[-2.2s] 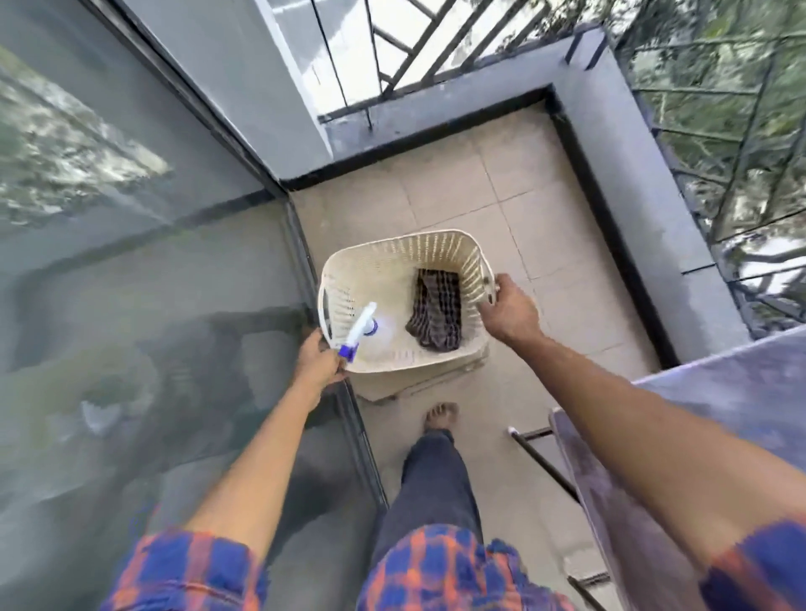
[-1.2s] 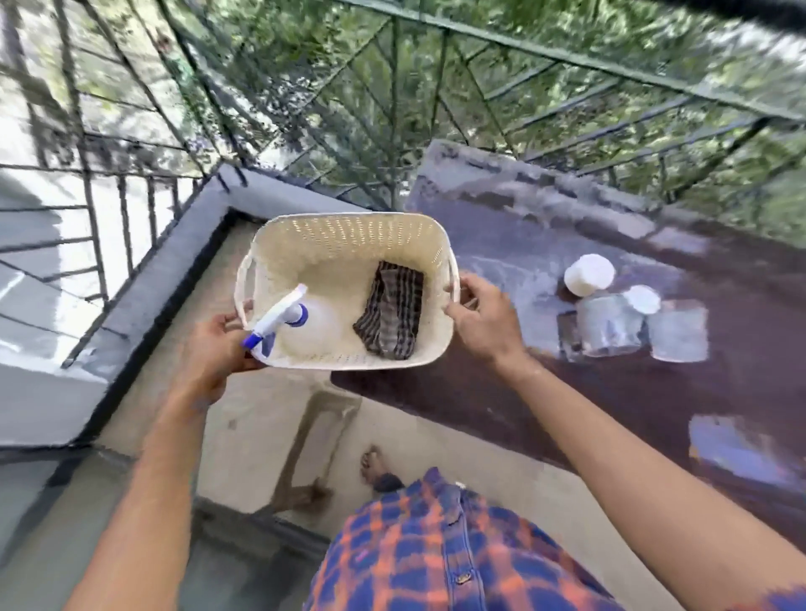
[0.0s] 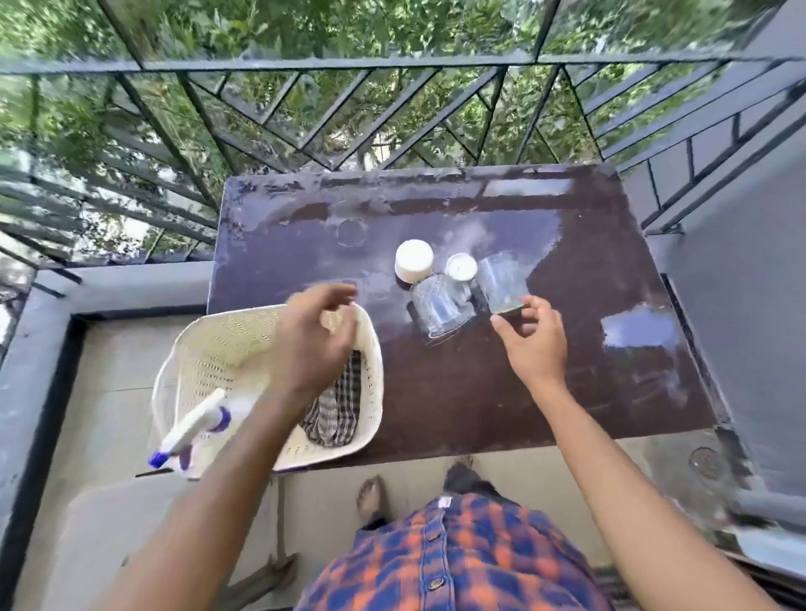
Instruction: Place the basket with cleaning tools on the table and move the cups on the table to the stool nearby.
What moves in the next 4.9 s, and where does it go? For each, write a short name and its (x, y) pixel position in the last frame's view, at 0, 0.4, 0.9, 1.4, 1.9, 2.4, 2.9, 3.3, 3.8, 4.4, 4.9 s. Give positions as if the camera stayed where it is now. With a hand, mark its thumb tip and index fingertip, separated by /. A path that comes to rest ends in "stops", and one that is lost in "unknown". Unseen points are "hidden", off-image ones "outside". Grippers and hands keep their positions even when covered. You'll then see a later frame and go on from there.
clear patterned drinking glass: (441, 306) (454, 308) (456, 310) (400, 268) outside outside outside outside hidden hidden hidden
clear drinking glass with sticker: (502, 282) (509, 272) (513, 273) (495, 230) (73, 295) outside (90, 537) (78, 539) hidden hidden hidden
left hand: (350, 309)/(356, 294) (435, 317)/(446, 313) (455, 330)/(463, 294) (433, 281)/(375, 246) outside outside (93, 598)/outside (74, 599)/outside outside (392, 235)/(391, 231) (430, 275)/(424, 246)
right hand: (494, 318)/(516, 302) (494, 290)/(528, 260) (502, 286)/(536, 254) (507, 220)/(481, 210) (71, 346)/(35, 250) outside (86, 561)/(55, 529) (80, 555)/(31, 525) (7, 395)/(9, 379) (460, 243)/(463, 226) (448, 285)/(454, 253)

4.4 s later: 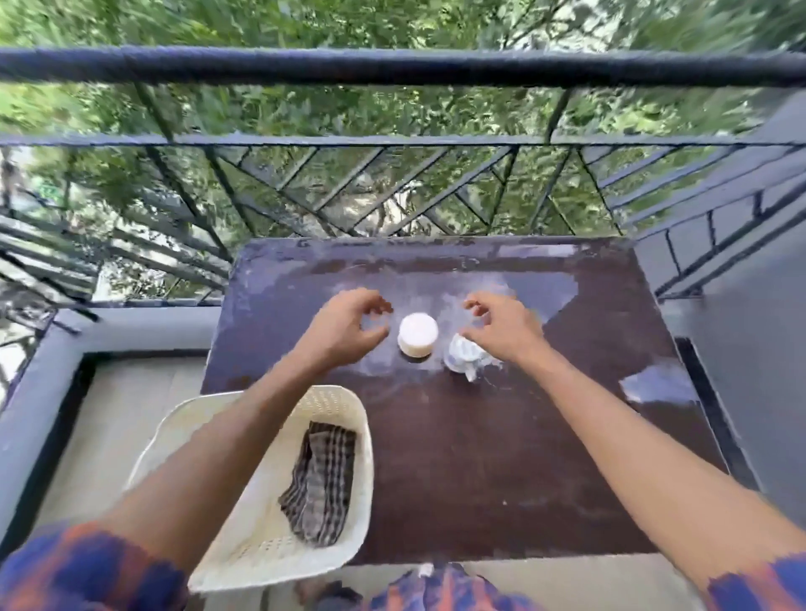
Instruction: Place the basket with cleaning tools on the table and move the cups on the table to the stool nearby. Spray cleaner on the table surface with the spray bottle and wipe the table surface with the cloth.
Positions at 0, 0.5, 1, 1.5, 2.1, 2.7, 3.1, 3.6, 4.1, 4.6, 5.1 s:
white spray bottle with blue nozzle: (193, 525) (193, 525) (193, 525) (193, 525) (193, 525) (193, 525) (193, 525) (193, 525) (193, 525) (193, 525) (216, 498)
small cream cup: (417, 335) (421, 339) (312, 292) outside outside outside stops
small white mug with blue pattern: (466, 355) (458, 349) (426, 290) outside outside outside stops
left hand: (386, 326)/(386, 318) (430, 353)/(425, 321) (335, 305)/(305, 271) outside outside outside outside outside (127, 555)/(140, 510) (187, 528)/(231, 463) (231, 503)/(212, 471)
right hand: (460, 331)/(464, 311) (448, 367)/(456, 331) (421, 298)/(418, 274) outside outside outside outside/(57, 609) outside (249, 444)/(259, 438) (274, 504)/(308, 449) (316, 486)/(312, 450)

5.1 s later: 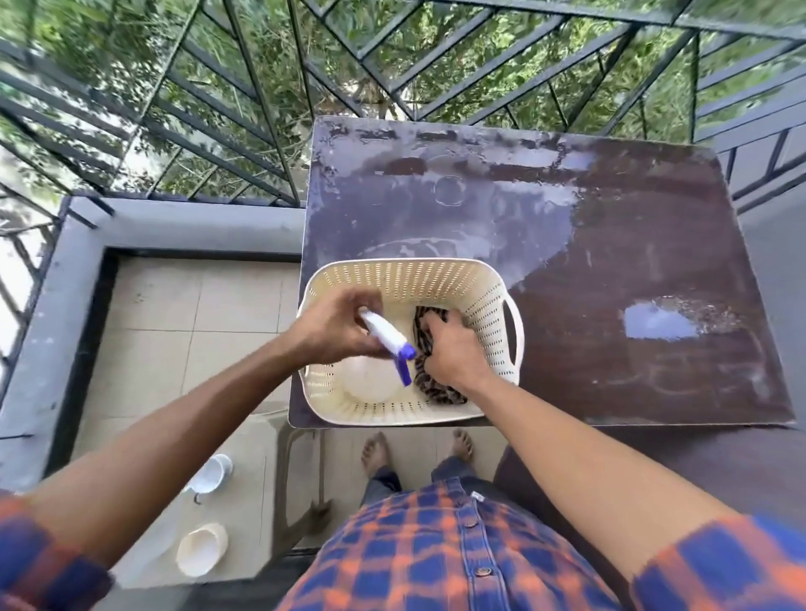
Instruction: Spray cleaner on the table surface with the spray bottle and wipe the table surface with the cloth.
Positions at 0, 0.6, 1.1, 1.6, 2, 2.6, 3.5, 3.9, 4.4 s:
white spray bottle with blue nozzle: (375, 354) (367, 336) (393, 347) (371, 325) (407, 295) (580, 276) (563, 228) (612, 230) (685, 240)
dark checkered cloth: (438, 357) (436, 354) (443, 355) (437, 348) (516, 260) (696, 268) (701, 227) (728, 234) (761, 255)
left hand: (399, 355)/(377, 328) (389, 339)/(381, 290) (421, 350)/(421, 306) (380, 265)/(388, 270) (439, 177)/(458, 208) (626, 174)/(633, 201) (605, 155)/(606, 161) (658, 158)/(662, 163) (741, 174)/(749, 182)
right hand: (439, 358)/(429, 327) (415, 351)/(431, 314) (428, 345)/(430, 313) (454, 321)/(442, 308) (520, 255)/(510, 229) (709, 251)/(685, 260) (705, 215)/(695, 216) (728, 224)/(735, 221) (772, 243)/(754, 233)

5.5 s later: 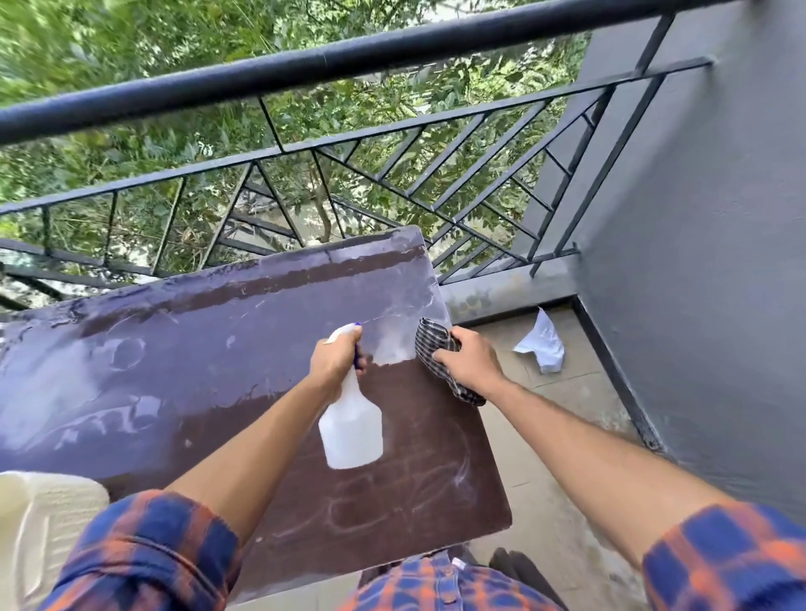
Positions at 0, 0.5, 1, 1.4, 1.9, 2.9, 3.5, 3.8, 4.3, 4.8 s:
white spray bottle with blue nozzle: (349, 408) (257, 444) (232, 464) (266, 461) (350, 459) (260, 527) (232, 549) (227, 545) (197, 507) (183, 448)
dark checkered cloth: (446, 360) (394, 374) (370, 383) (386, 384) (453, 361) (407, 371) (366, 390) (350, 385) (283, 402) (258, 335)
left hand: (359, 332)/(364, 330) (243, 365)/(252, 375) (221, 382)/(228, 387) (277, 378)/(280, 371) (384, 380)/(387, 371) (273, 437)/(276, 443) (227, 456)/(233, 472) (218, 452)/(225, 463) (185, 424)/(190, 430) (168, 373)/(173, 369)
right hand: (436, 353)/(441, 347) (381, 370)/(383, 361) (359, 380)/(363, 373) (375, 381)/(379, 374) (444, 349)/(450, 336) (397, 360)/(398, 347) (357, 385)/(355, 370) (343, 378)/(336, 363) (287, 430)/(270, 411) (250, 360)/(240, 340)

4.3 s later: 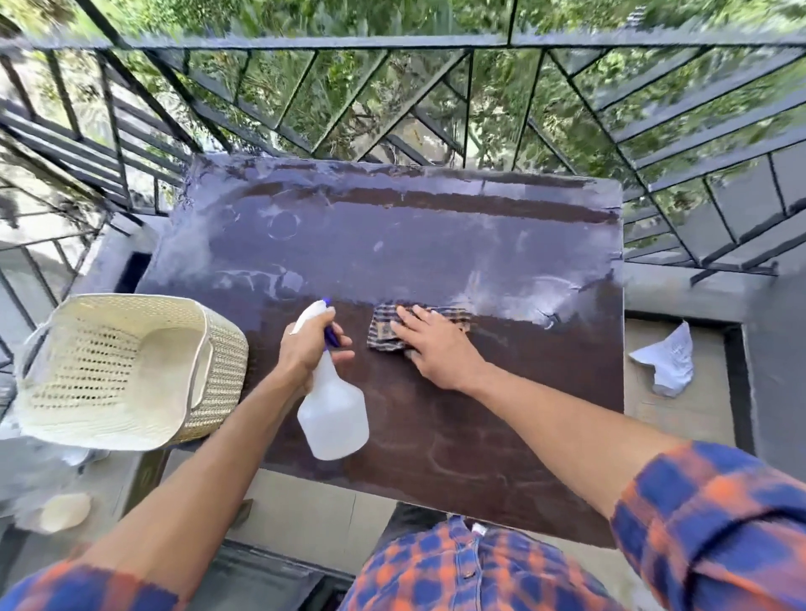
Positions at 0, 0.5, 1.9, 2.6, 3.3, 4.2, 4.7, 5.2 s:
white spray bottle with blue nozzle: (329, 394) (323, 335) (336, 251) (370, 240) (410, 248) (441, 248) (452, 279) (405, 309)
dark checkered cloth: (416, 326) (409, 250) (409, 195) (516, 185) (589, 199) (570, 216) (588, 256) (500, 251)
left hand: (334, 314)/(339, 322) (327, 259)/(330, 256) (349, 185)/(354, 201) (387, 174)/(391, 191) (437, 181)/(440, 199) (476, 187)/(476, 206) (490, 213)/(491, 233) (433, 240)/(436, 260)
right hand: (413, 354)/(401, 330) (395, 272)/(389, 249) (410, 211)/(398, 193) (516, 201)/(511, 186) (585, 212)/(587, 193) (567, 230)/(560, 218) (584, 273)/(579, 259) (479, 263)/(487, 226)

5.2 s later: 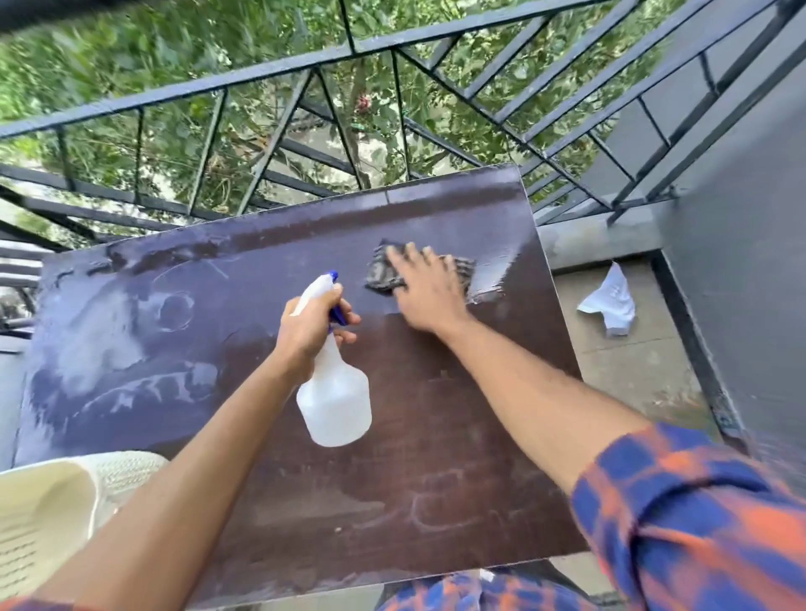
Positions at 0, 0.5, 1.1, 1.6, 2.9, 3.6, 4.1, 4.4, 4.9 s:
white spray bottle with blue nozzle: (331, 378) (337, 408) (373, 440) (403, 452) (245, 471) (174, 416) (168, 393) (166, 370) (158, 330)
dark checkered cloth: (418, 271) (507, 264) (524, 294) (535, 322) (359, 317) (279, 301) (268, 264) (273, 272) (261, 274)
left hand: (337, 291)/(348, 312) (338, 318)/(350, 339) (379, 342)/(391, 366) (411, 352)/(421, 377) (214, 379)/(229, 398) (149, 330)/(166, 342) (154, 309)/(168, 325) (153, 288)/(165, 304) (147, 247)/(157, 264)
right hand: (400, 290)/(396, 248) (497, 278)/(492, 243) (530, 312)/(522, 273) (558, 344)/(544, 305) (344, 329)/(333, 292) (268, 313)/(255, 287) (256, 273)/(240, 252) (267, 279)/(246, 257) (262, 281)/(234, 259)

